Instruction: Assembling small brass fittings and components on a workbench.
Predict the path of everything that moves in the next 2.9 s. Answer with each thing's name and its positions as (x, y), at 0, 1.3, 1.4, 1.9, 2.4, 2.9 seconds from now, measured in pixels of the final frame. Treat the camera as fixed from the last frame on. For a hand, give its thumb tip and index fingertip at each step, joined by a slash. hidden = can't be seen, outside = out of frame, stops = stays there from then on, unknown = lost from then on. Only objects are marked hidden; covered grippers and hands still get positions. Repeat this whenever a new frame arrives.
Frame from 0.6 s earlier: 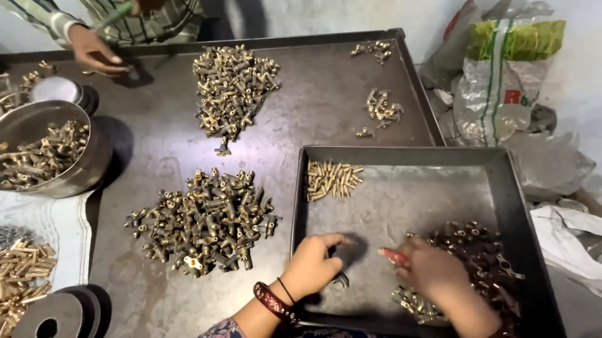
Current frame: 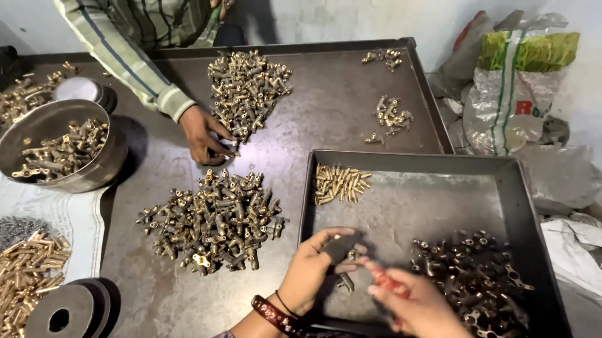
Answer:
red-handled screwdriver: (388, 281) (377, 286) (409, 252) (409, 238) (372, 272) (363, 300)
dark grey holding block: (339, 248) (325, 262) (316, 265) (347, 257) (325, 260) (377, 253)
small brass valve fitting: (352, 255) (341, 271) hidden hidden hidden hidden
small brass valve fitting: hidden hidden hidden (383, 252) (349, 263) (400, 254)
left hand: (344, 247)/(356, 234) (334, 257)/(342, 240) (324, 265)/(330, 249) (351, 264)/(359, 243) (334, 259)/(345, 251) (368, 245)/(384, 228)
right hand: (376, 284)/(378, 284) (369, 286)/(366, 277) (400, 257)/(400, 252) (392, 245)/(405, 248) (358, 280)/(364, 271) (352, 282)/(361, 278)

